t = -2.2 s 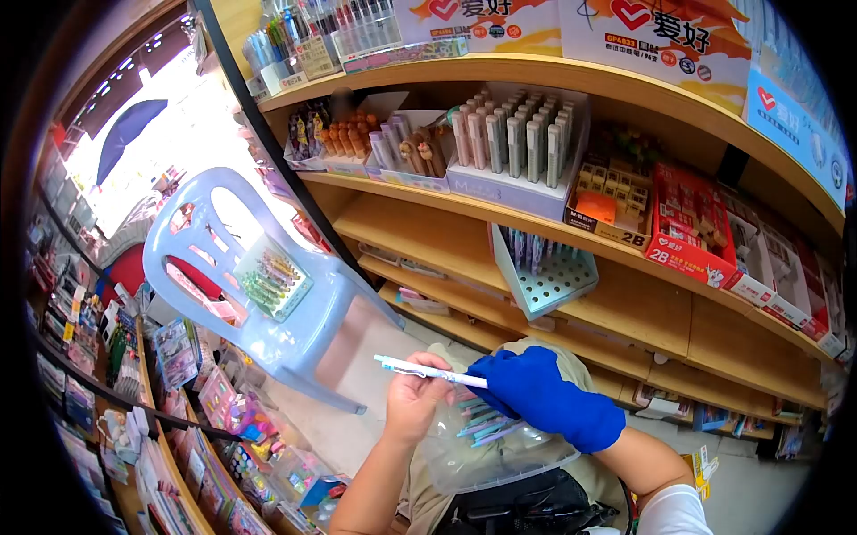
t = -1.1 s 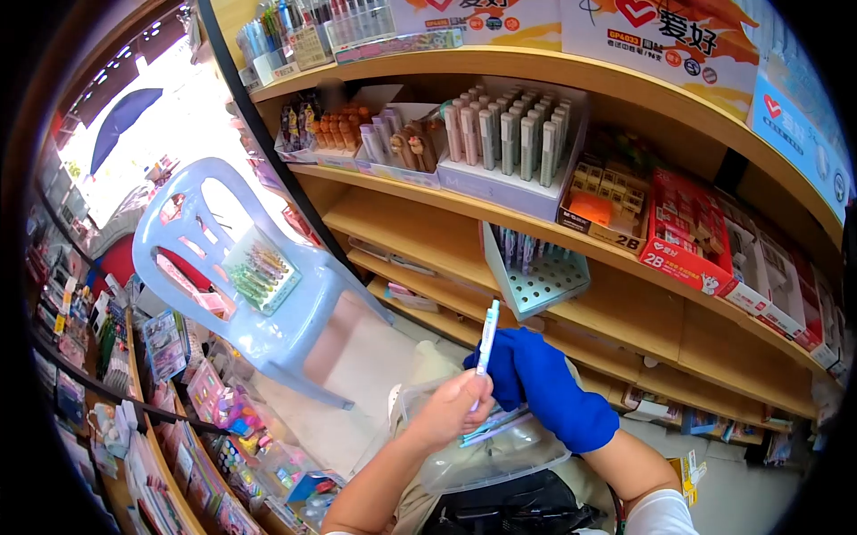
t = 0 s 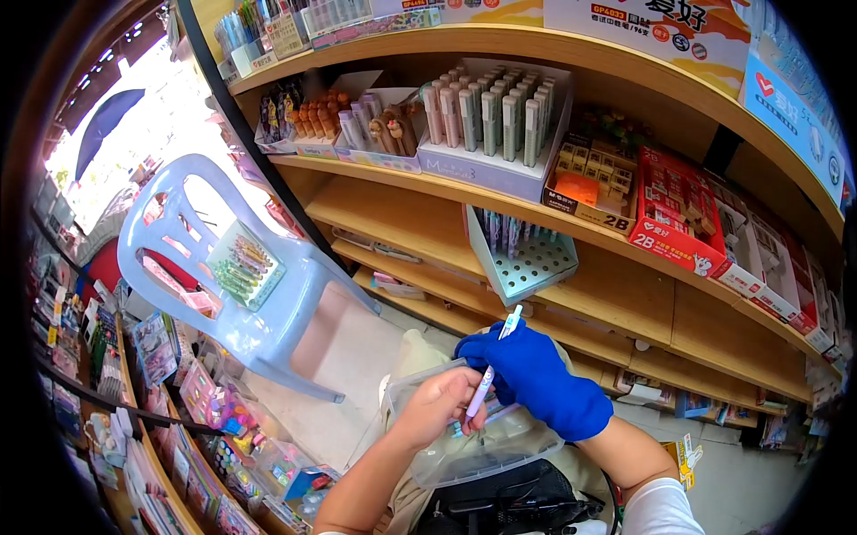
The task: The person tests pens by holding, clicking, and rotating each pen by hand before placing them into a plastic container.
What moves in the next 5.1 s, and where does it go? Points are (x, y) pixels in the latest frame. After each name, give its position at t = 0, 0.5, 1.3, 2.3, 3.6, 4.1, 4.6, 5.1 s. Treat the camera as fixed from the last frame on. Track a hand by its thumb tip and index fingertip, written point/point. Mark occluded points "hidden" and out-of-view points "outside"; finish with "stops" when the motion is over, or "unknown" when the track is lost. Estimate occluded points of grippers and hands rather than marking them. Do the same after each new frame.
white and lilac pen with teal clicker: (494, 362) (490, 351) (502, 369) (529, 365) (511, 366) (491, 342) (449, 332) (466, 336)
left hand: (462, 370)/(486, 391) (484, 374)/(483, 400) (389, 378)/(491, 400) (496, 394)/(493, 388) (494, 396)/(497, 368) (473, 395)/(484, 412) (444, 385)/(458, 402) (478, 395)/(479, 405)
right hand: (478, 356)/(471, 357) (471, 368)/(473, 362) (492, 335)/(484, 351) (503, 341)/(492, 367) (497, 338)/(487, 363) (492, 328)/(480, 351) (464, 369)/(467, 362) (473, 391)/(465, 364)

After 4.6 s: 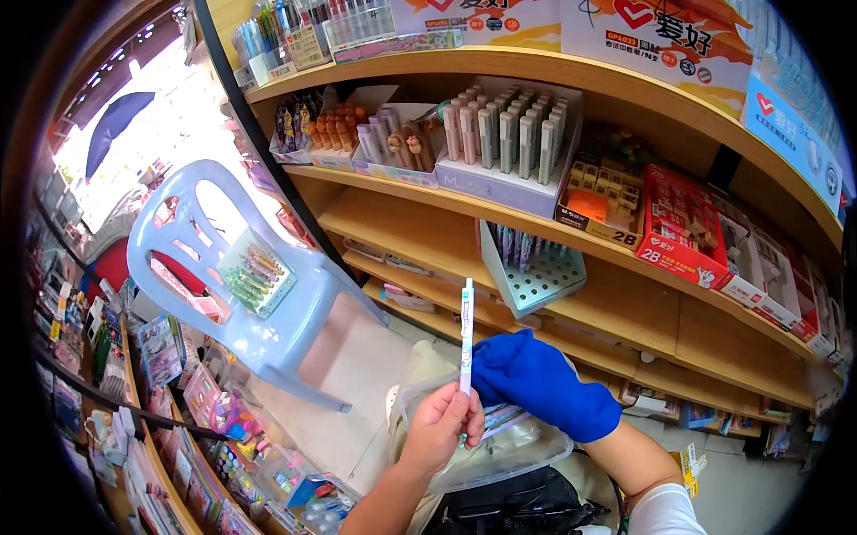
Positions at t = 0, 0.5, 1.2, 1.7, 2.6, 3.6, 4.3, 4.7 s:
white and lilac pen with teal clicker: (466, 341) (481, 345) (489, 357) stops
left hand: (461, 392)/(474, 408) (493, 402)/(493, 412) (491, 409)/(492, 425) (492, 407)/(488, 400) (494, 407)/(492, 410) (492, 401)/(492, 427) (493, 402)/(491, 427) (498, 409)/(493, 431)
right hand: (480, 377)/(482, 370) (489, 398)/(480, 372) (498, 385)/(484, 368) (489, 388)/(484, 375) stops

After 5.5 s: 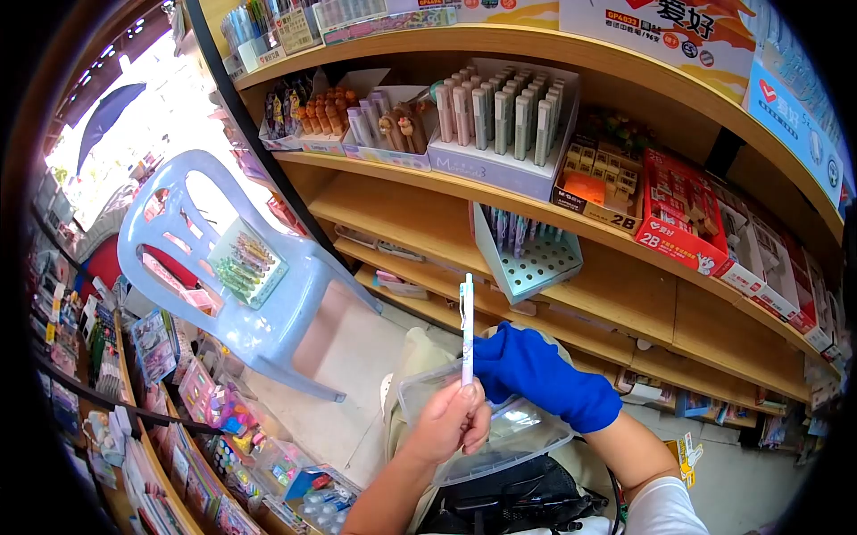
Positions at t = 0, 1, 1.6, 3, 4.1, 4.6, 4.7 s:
white and lilac pen with teal clicker: (467, 334) (484, 338) (489, 330) (486, 340) (468, 334) (454, 332) (453, 331)
left hand: (471, 385)/(475, 410) (493, 392)/(498, 414) (481, 376)/(498, 397) (479, 385)/(485, 412) (456, 382)/(458, 412) (446, 377)/(457, 407) (448, 378)/(459, 405)
right hand: (488, 370)/(479, 362) (482, 375)/(480, 361) (490, 363)/(484, 357) (482, 369)/(477, 356) (494, 366)/(497, 381) (478, 368)/(478, 365) (480, 360)/(477, 356)

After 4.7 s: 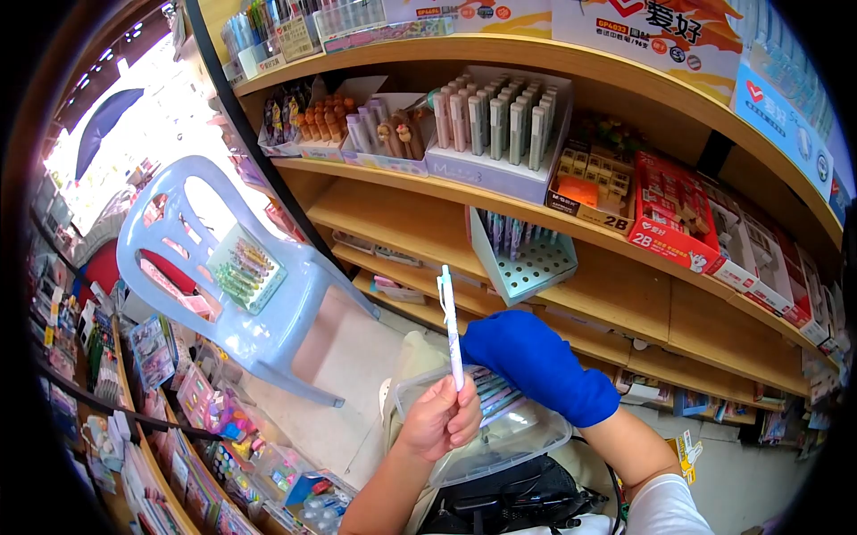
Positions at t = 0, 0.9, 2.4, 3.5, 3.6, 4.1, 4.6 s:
white and lilac pen with teal clicker: (453, 330) (456, 329) (480, 335) (487, 336) stops
left hand: (448, 376)/(460, 402) (454, 376)/(468, 403) (467, 380)/(479, 407) (476, 382)/(482, 406) (473, 384)/(479, 409) (462, 382)/(467, 413) (465, 384)/(470, 414)
right hand: (480, 359)/(476, 354) (477, 378)/(469, 371) (491, 380)/(473, 360) (485, 375)/(480, 368) (485, 377)/(477, 367) (490, 386)/(472, 361) (489, 382)/(472, 363)

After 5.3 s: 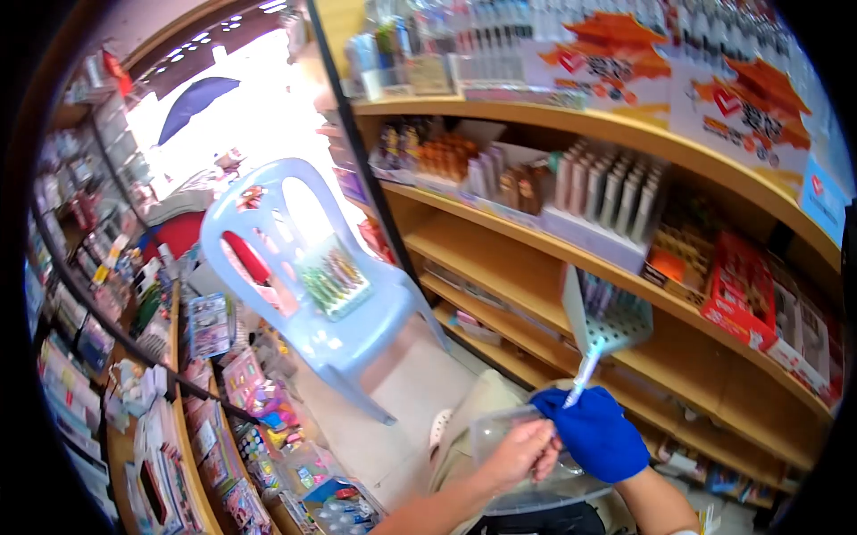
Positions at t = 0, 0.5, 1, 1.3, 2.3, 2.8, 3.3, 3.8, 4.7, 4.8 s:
left hand: (549, 424)/(554, 443) (559, 433)/(557, 427) (559, 432)/(558, 435) (560, 430)/(561, 435) (562, 429)/(558, 431) (555, 422)/(563, 432) (558, 424)/(561, 432) (558, 423)/(562, 431) (559, 425)/(565, 429) (555, 426)/(560, 436)
right hand: (559, 420)/(550, 409) (564, 424)/(553, 412) (566, 429)/(559, 407) (571, 426)/(563, 403) (572, 431)/(561, 408) (579, 425)/(566, 406) (575, 426)/(566, 413) (572, 429)/(563, 412) stops

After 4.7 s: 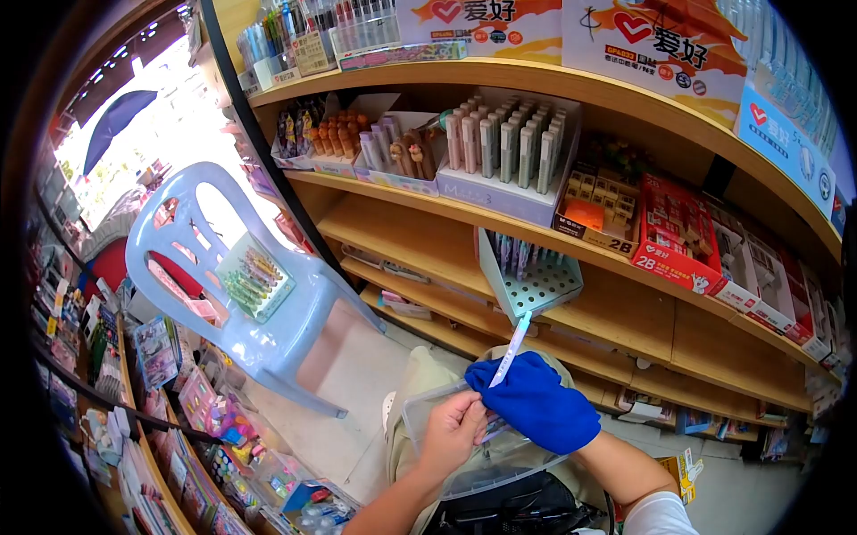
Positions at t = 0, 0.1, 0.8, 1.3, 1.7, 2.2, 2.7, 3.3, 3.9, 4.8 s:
white and lilac pen with teal clicker: (506, 360) (506, 361) (492, 352) (491, 358) (486, 361) (483, 359) (475, 357) (475, 357) (473, 356) (498, 361)
left hand: (484, 400)/(494, 403) (480, 402)/(490, 412) (477, 398)/(490, 409) (487, 403)/(499, 419) (497, 409)/(503, 423) (476, 402)/(488, 423) (471, 399)/(484, 418) (473, 404)/(486, 419) (473, 400)/(488, 416) (489, 408)/(501, 426)
right hand: (498, 407)/(483, 383) (498, 406)/(482, 380) (499, 395)/(484, 380) (506, 403)/(493, 383) (501, 397)/(489, 381) (514, 389)/(498, 371) (506, 402)/(488, 380) (511, 401)/(489, 381) (495, 396)/(476, 378) (513, 397)/(495, 378)

